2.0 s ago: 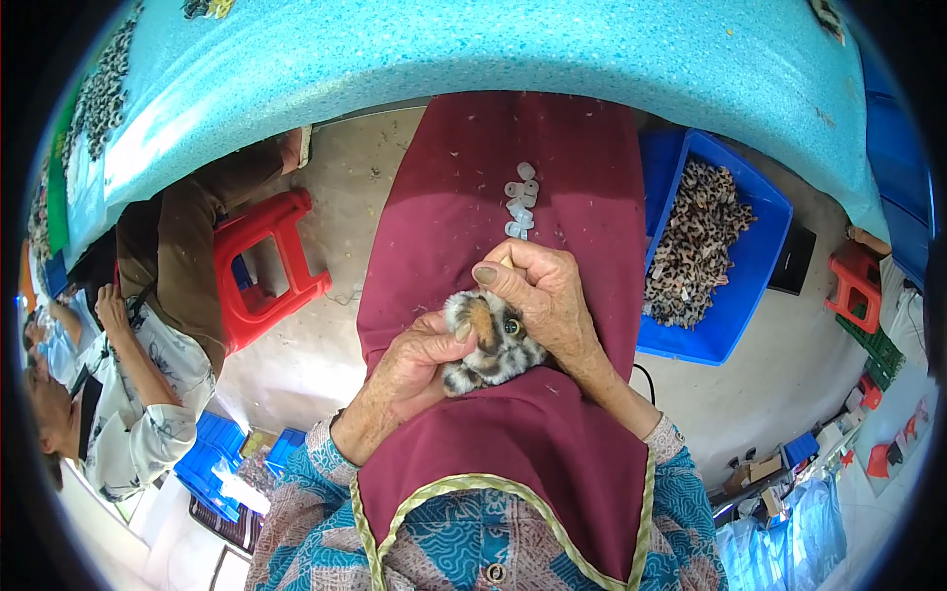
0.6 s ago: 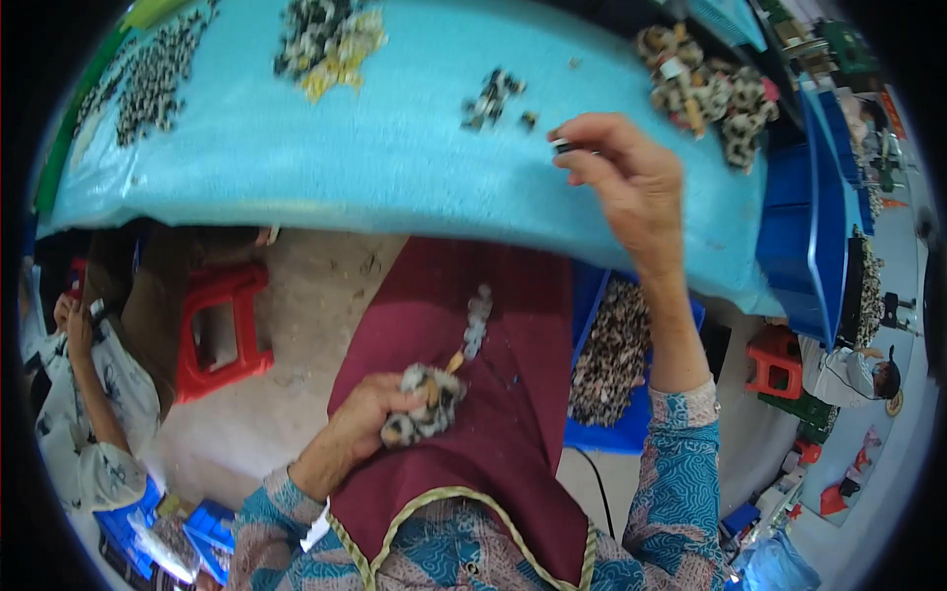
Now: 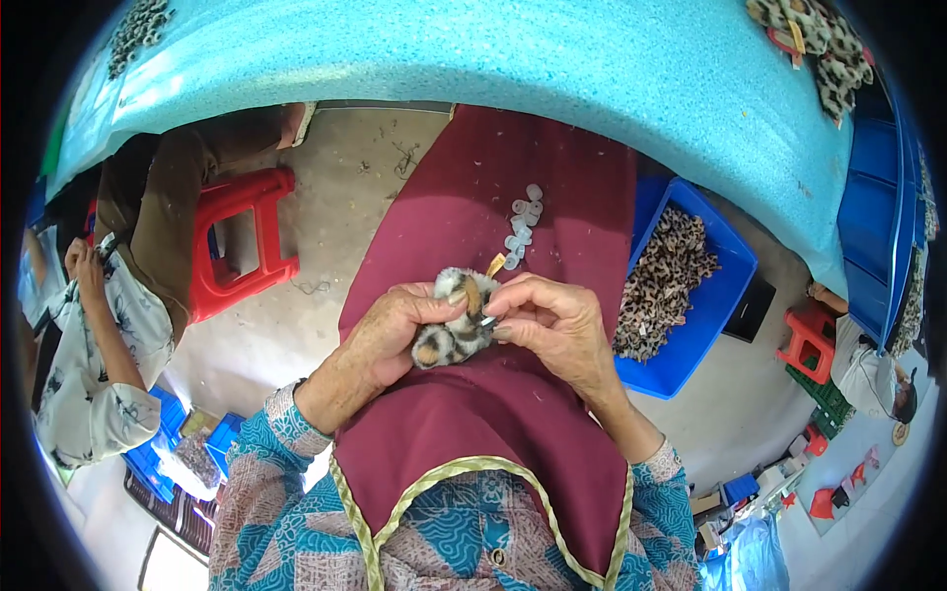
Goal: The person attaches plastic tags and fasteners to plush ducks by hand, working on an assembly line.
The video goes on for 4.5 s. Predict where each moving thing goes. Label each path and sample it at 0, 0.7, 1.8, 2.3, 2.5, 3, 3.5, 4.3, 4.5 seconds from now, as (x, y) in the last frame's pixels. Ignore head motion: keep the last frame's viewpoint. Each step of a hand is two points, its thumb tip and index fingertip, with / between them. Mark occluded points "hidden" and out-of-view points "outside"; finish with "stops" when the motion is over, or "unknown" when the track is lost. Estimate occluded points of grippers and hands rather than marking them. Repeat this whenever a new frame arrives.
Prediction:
spotted plush duck: (457, 318) (467, 324) (471, 339) (455, 329) (451, 333) (460, 381) (444, 384) (463, 388) (458, 388)
left hand: (459, 296)/(477, 297) (470, 326)/(480, 298) (445, 341)/(471, 327) (442, 314)/(456, 300) (441, 334)/(451, 315) (438, 390)/(447, 379) (417, 418)/(421, 414) (447, 388)/(442, 394) (445, 396)/(443, 398)
right hand: (499, 328)/(491, 312) (494, 326)/(497, 315) (497, 346)/(478, 312) (463, 338)/(472, 316) (462, 338)/(471, 322) (469, 400)/(482, 381) (468, 431)/(469, 427) (479, 398)/(488, 391) (473, 396)/(485, 388)

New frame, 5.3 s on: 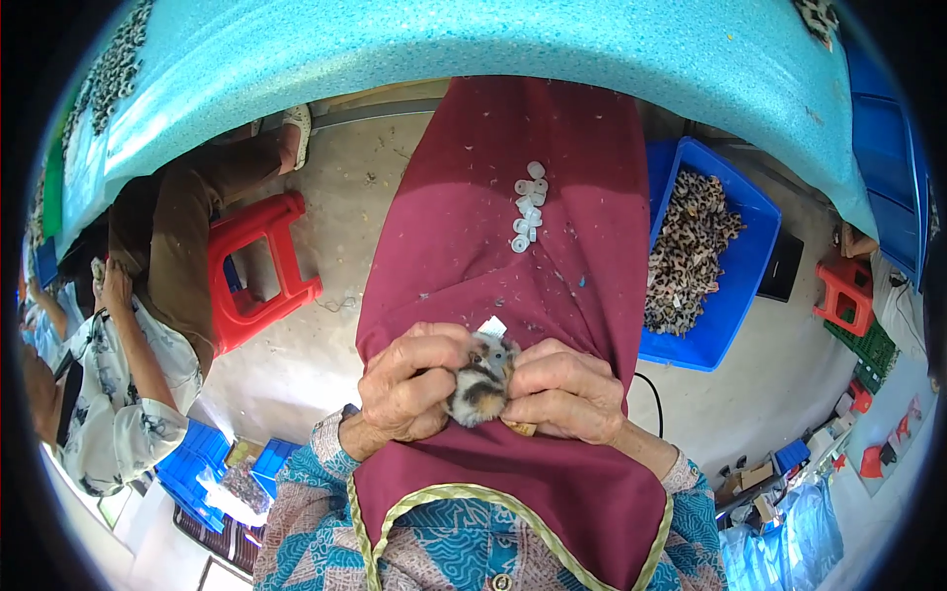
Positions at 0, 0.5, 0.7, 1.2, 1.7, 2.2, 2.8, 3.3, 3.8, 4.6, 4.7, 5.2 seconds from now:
spotted plush duck: (481, 381) (484, 377) (484, 375) (473, 363) (488, 363) (489, 367) (485, 368) (483, 370) (480, 372) (479, 357) (480, 354) (456, 327)
left hand: (453, 376)/(453, 380) (465, 395)/(465, 399) (464, 389)/(490, 384) (440, 363)/(461, 353) (461, 364)/(480, 357) (462, 372)/(480, 361) (459, 375)/(474, 361) (459, 371)/(473, 363) (459, 360)/(468, 357) (478, 349)/(453, 343) (475, 342)/(454, 339) (459, 320)/(451, 291)
right hand: (501, 411)/(519, 404) (501, 412)/(501, 398) (500, 412)/(502, 404) (540, 388)/(527, 376) (524, 246)/(523, 239) (526, 248)/(523, 237) (490, 343)/(480, 330) (492, 352)/(482, 340) (493, 355)/(488, 345) (500, 343)/(493, 339) (504, 349)/(502, 336) (479, 329)/(489, 304)

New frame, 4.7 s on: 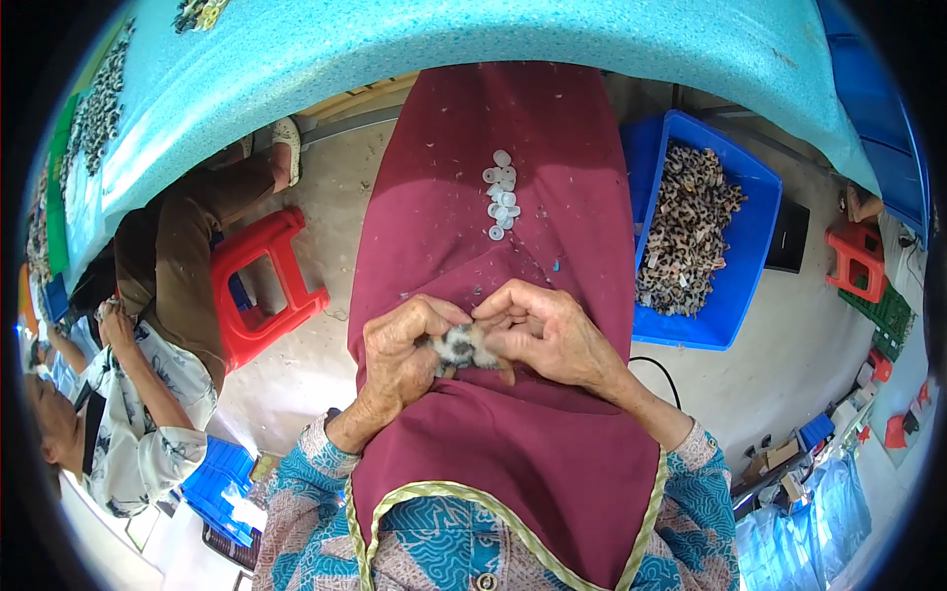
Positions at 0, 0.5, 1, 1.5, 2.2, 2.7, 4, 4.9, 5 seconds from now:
spotted plush duck: (466, 350) (442, 325) (456, 334) (468, 364) (471, 369) (474, 331) (475, 349) (467, 345) (459, 354)
left hand: (463, 339)/(439, 337) (444, 318)/(435, 291) (455, 345)/(444, 309) (447, 376)/(445, 376) (465, 354)/(474, 325) (478, 341)/(468, 323) (444, 359)/(463, 348) (442, 370)/(463, 354) (431, 374)/(452, 359)
right hand: (489, 343)/(486, 330) (464, 326)/(471, 300) (483, 312)/(459, 294) (477, 345)/(466, 334) (491, 378)/(486, 352) (489, 331)/(496, 328) (507, 369)/(513, 367) (497, 387)/(503, 368) (489, 394)/(491, 371)

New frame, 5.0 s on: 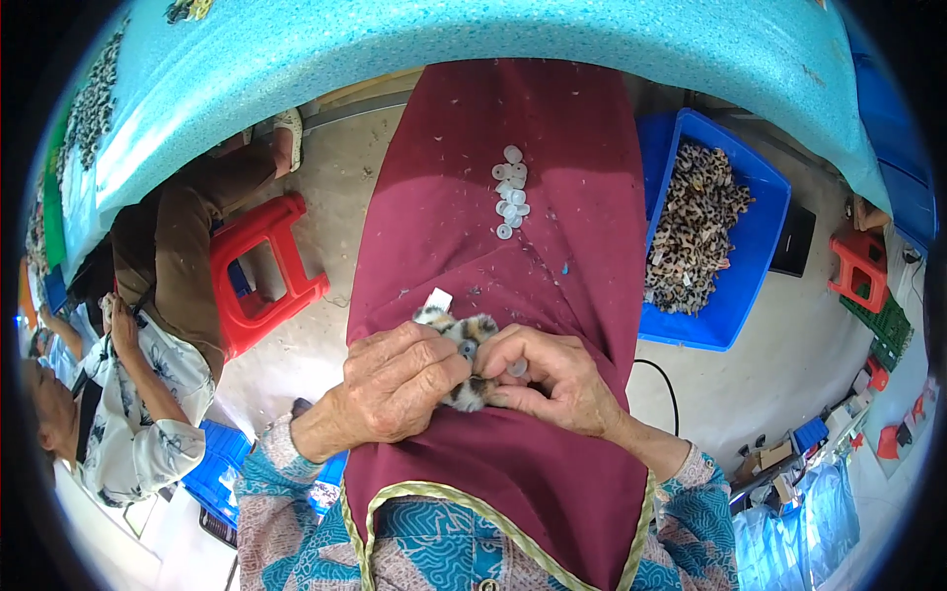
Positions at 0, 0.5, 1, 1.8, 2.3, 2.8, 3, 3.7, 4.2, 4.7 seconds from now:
spotted plush duck: (463, 356) (462, 346) (461, 345) (457, 343) (456, 339) (456, 335) (458, 334) (447, 307) (461, 303) (471, 301)
white plastic washer: (516, 366) (520, 308) (493, 317) (453, 331) (455, 329) (456, 323) hidden hidden hidden hidden
left hand: (434, 375)/(456, 362) (432, 361)/(447, 352) (444, 355)/(459, 345) (421, 346)/(442, 338) (421, 333)/(438, 328) (425, 328)/(440, 322) (431, 324)/(440, 317) (453, 296)/(452, 286) (471, 318)/(462, 289) (488, 325)/(471, 294)
right hand: (492, 396)/(494, 374) (515, 308)/(492, 299) (468, 324)/(453, 302) (471, 324)/(454, 298) (470, 323)/(451, 300) (471, 324)/(461, 312) (474, 327)/(462, 310) (463, 317)/(476, 298) (473, 314)/(482, 293) (484, 309)/(485, 298)

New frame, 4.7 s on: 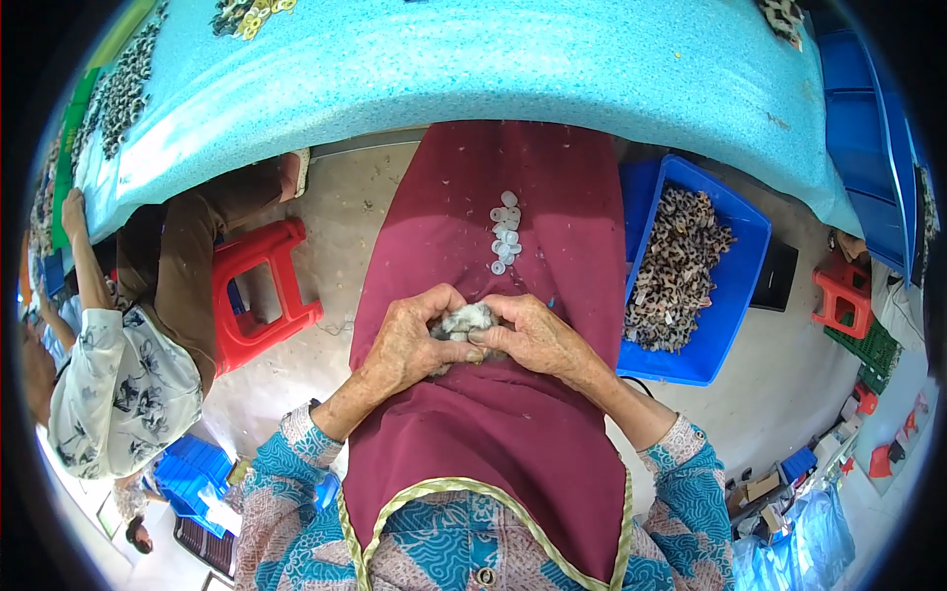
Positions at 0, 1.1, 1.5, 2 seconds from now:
spotted plush duck: (465, 329) (441, 309) stops
left hand: (479, 352)/(465, 323) (453, 312)/(449, 285) (448, 316)/(445, 293) (448, 316)/(441, 299)
right hand: (476, 337)/(477, 328) (450, 300)/(463, 304) (446, 327)/(465, 308) (449, 320)/(462, 300)

